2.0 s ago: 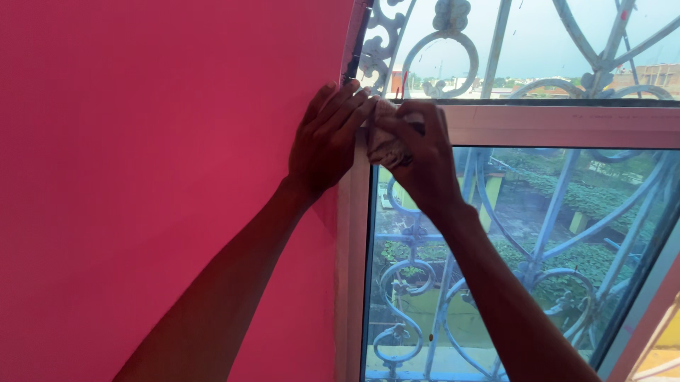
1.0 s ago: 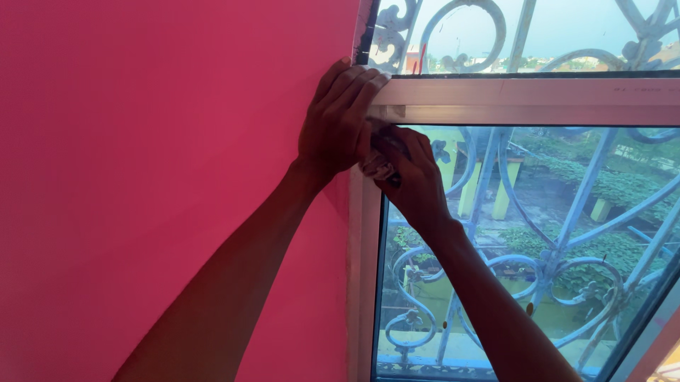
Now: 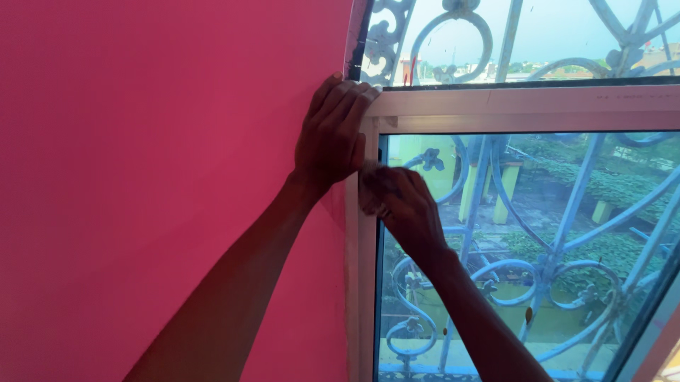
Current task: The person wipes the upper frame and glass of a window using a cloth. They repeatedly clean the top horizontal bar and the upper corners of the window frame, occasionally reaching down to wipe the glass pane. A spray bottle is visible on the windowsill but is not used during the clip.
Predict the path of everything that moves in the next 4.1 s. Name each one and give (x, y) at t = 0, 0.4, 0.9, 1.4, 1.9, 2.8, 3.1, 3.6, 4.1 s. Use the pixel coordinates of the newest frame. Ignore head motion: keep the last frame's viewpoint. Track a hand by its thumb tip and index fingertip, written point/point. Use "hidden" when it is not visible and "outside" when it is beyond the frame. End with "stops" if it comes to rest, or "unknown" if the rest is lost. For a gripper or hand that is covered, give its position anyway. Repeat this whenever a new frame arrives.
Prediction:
crumpled patterned cloth: (374, 189) (377, 146) (373, 183) (372, 219) (374, 192) (378, 144) (393, 144) (452, 146) (380, 146)
right hand: (380, 203)/(372, 184) (375, 170)/(376, 144) (376, 202)/(378, 184) (377, 238)/(368, 215) (377, 209)/(373, 187) (378, 164)/(377, 130) (396, 171)/(395, 131) (444, 175)/(453, 131) (379, 173)/(381, 133)

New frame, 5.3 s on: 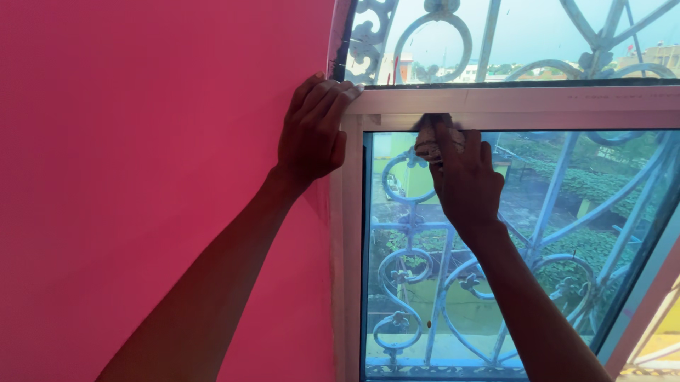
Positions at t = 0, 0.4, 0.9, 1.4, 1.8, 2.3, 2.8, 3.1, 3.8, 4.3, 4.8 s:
crumpled patterned cloth: (436, 139) (451, 136) (452, 136) (481, 137) (481, 138) (480, 140) (480, 140) (478, 141) (479, 142) (494, 147) (492, 159)
left hand: (330, 123)/(354, 90) (339, 128)/(368, 90) (354, 155)/(366, 145) (353, 152)/(355, 146) (355, 157)/(356, 152) (351, 151)/(343, 153) (360, 163)/(375, 135) (373, 187)/(390, 135) (396, 198)/(381, 136) (395, 198)/(387, 138) (392, 165)/(374, 164)
right hand: (432, 170)/(440, 119) (449, 167)/(457, 118) (449, 169)/(458, 116) (475, 171)/(490, 114) (478, 173)/(494, 114) (475, 173)/(490, 117) (475, 173)/(491, 124) (473, 175)/(487, 128) (474, 173)/(488, 131) (487, 177)/(509, 123) (485, 189)/(505, 136)

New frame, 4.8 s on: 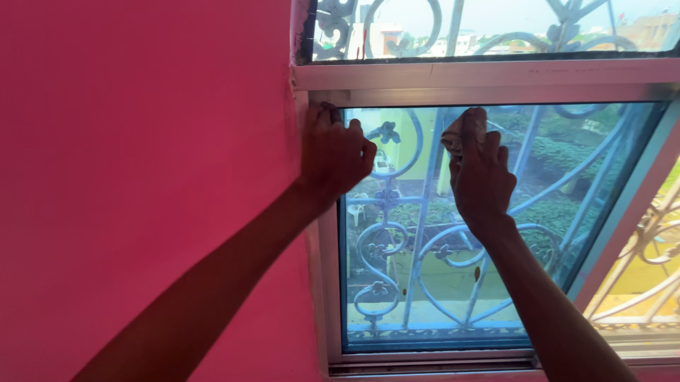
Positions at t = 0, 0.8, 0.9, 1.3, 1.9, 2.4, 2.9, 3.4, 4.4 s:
crumpled patterned cloth: (460, 135) (461, 145) (462, 147) (464, 150) (449, 146) (452, 148) (462, 146) (464, 148) (463, 156)
left hand: (364, 143)/(346, 142) (374, 143)/(406, 94) (379, 148)/(405, 92) (370, 148)/(405, 94) (368, 161)/(408, 90) (368, 152)/(404, 86) (393, 146)/(401, 128) (373, 92)/(364, 56) (359, 91)/(352, 54)
right hand: (454, 164)/(472, 112) (457, 176)/(469, 122) (457, 173)/(472, 124) (461, 175)/(474, 125) (442, 169)/(465, 121) (448, 172)/(460, 120) (455, 167)/(476, 119) (459, 167)/(479, 119) (458, 175)/(479, 127)

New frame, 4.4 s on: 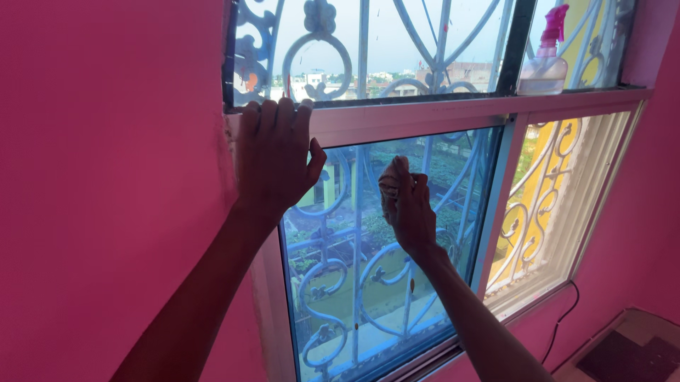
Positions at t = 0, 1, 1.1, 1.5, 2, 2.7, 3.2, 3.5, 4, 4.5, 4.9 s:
crumpled patterned cloth: (392, 185) (350, 181) (373, 176) (359, 172) (321, 191) (370, 164) (403, 107) (397, 107) (404, 134) (353, 162) (316, 166)
left hand: (311, 139)/(300, 105) (315, 142)/(303, 99) (316, 144)/(303, 103) (310, 159)/(304, 109) (315, 151)/(302, 105) (315, 147)/(298, 113) (302, 131)/(283, 126) (297, 115)/(280, 109) (413, 152)/(419, 94) (340, 178)/(345, 147) (323, 180)/(295, 156)
right hand: (390, 201)/(401, 159) (354, 202)/(356, 159) (376, 191)/(385, 148) (350, 190)/(375, 149) (325, 222)/(318, 178) (369, 192)/(372, 147) (395, 122)/(402, 96) (388, 123)/(397, 94) (405, 137)/(410, 67) (399, 133)/(389, 107) (393, 137)/(390, 103)

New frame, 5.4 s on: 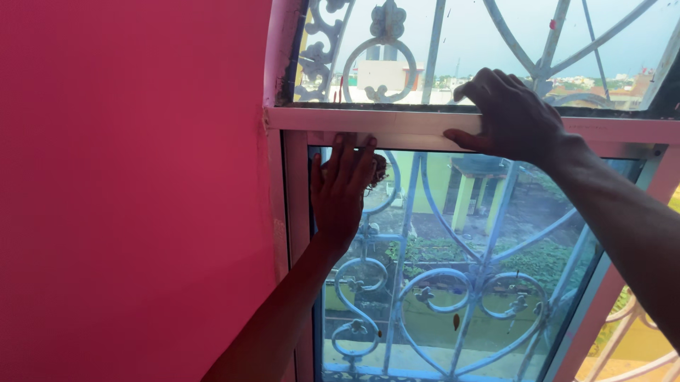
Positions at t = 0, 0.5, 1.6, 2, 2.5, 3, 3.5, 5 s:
crumpled patterned cloth: (367, 170) (369, 178) (369, 178) (370, 180) (372, 178) (367, 176) (365, 158) (403, 199)
left hand: (362, 169)/(369, 141) (370, 177)/(384, 160) (366, 179)/(378, 162) (367, 182)/(378, 160) (356, 180)/(380, 166) (353, 179)/(360, 166) (354, 153)/(356, 149) (399, 207)/(405, 189)
right hand: (448, 133)/(461, 96) (468, 96)/(486, 110) (466, 143)/(457, 94) (466, 137)/(462, 80) (467, 136)/(465, 82) (468, 136)/(467, 83) stops

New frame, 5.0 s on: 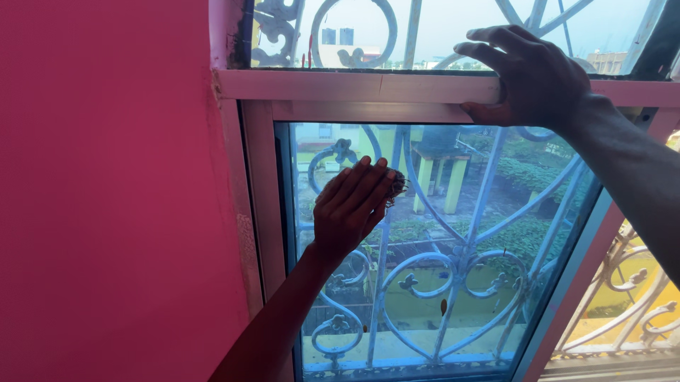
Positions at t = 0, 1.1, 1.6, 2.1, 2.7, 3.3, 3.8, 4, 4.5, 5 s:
crumpled patterned cloth: (389, 187) (348, 137) (405, 137) (479, 151) (482, 178) (470, 226) (469, 234) (462, 213) (432, 153) (429, 149)
left hand: (385, 196)/(391, 175) (345, 150)/(341, 118) (403, 150)/(414, 124) (466, 161)/(487, 141) (466, 181)/(493, 165) (455, 228)/(480, 219) (462, 240)/(478, 226) (453, 215)/(476, 202) (412, 152)/(437, 132) (402, 151)/(430, 127)

